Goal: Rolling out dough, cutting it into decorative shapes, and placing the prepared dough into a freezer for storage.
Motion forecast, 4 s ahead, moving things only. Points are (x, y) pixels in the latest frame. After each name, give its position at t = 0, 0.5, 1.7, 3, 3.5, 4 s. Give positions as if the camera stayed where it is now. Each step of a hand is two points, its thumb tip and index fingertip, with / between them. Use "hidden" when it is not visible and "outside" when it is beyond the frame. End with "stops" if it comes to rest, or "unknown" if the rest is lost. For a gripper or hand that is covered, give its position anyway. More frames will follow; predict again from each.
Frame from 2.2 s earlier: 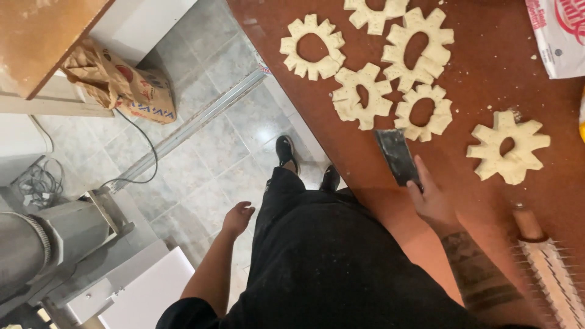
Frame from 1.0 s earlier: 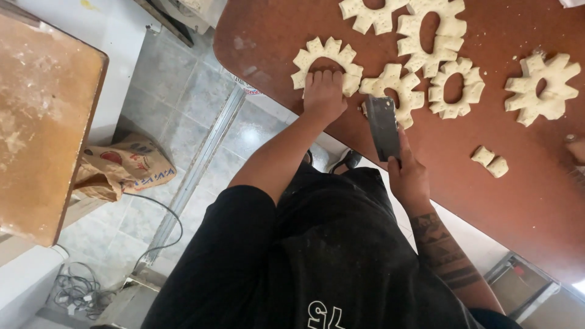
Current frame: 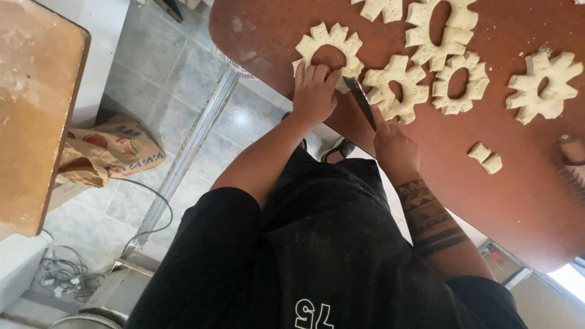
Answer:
steel cleaver: (362, 103) (369, 115) (526, 195) outside outside outside
thick gear-shaped dough ring: (544, 86) (544, 86) (544, 86) (575, 92) (535, 83) (542, 81)
left hand: (332, 92)/(339, 72) (339, 93)/(339, 75) (342, 133)/(344, 114) outside (545, 72)/(557, 52) (535, 118)/(548, 112)
right hand: (382, 139)/(376, 108) (388, 144)/(383, 115) (484, 211)/(509, 196) (539, 231)/(558, 218) (535, 217)/(555, 201) (572, 164)/outside

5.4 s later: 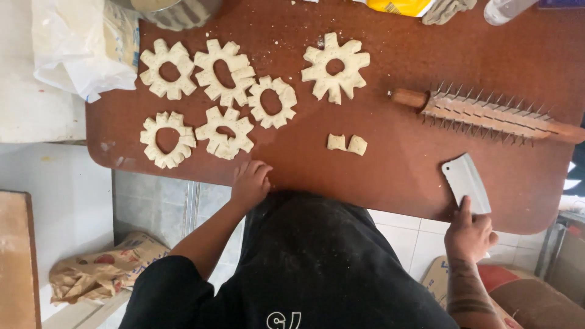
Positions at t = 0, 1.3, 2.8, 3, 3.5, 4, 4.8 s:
steel cleaver: (466, 186) (468, 168) (468, 168) (468, 168) hidden hidden hidden
pair of small dough scraps: (347, 143) (323, 158) (273, 71) (273, 71) (273, 71) hidden hidden
left hand: (266, 177)/(268, 168) (191, 306)/(195, 300) (199, 272)/(199, 266) (215, 288)/(217, 283) outside/(210, 322) outside unknown
right hand: (456, 215)/(467, 197) (313, 162)/(323, 162) (392, 78)/(390, 79) (396, 62)/(398, 67) (253, 199)/(258, 196) (205, 284)/(215, 276) outside

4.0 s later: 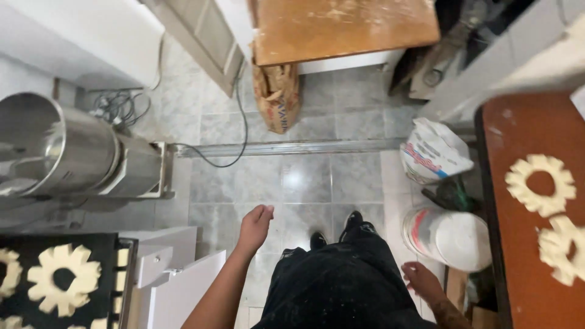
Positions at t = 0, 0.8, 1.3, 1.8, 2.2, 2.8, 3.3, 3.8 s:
right hand: (405, 265)/(404, 268) (250, 93)/(255, 94) (146, 84)/(154, 86) (61, 64)/(70, 66) outside outside outside unknown

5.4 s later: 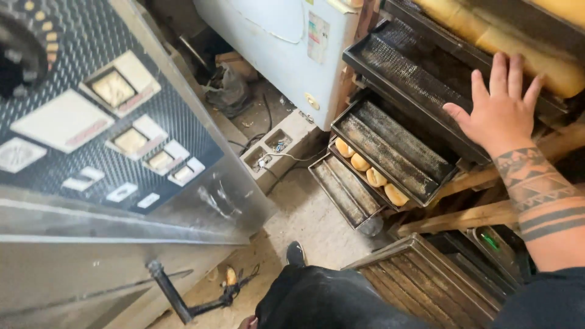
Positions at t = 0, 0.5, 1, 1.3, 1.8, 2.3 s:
empty perforated baguette tray: (393, 150) (393, 150) (393, 150) (388, 132) (382, 137) (362, 120)

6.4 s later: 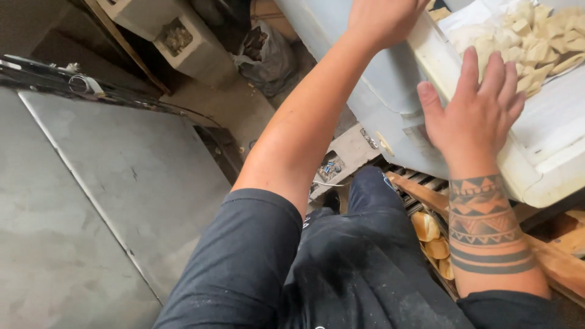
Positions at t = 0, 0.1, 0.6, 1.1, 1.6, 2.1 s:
right hand: (426, 84)/(471, 50) (423, 52)/(464, 18) outside (408, 9)/outside outside outside

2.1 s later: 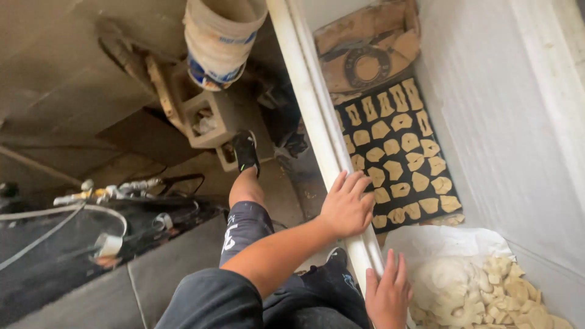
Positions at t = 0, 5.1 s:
right hand: (371, 273)/(393, 253) (436, 189)/(422, 191)

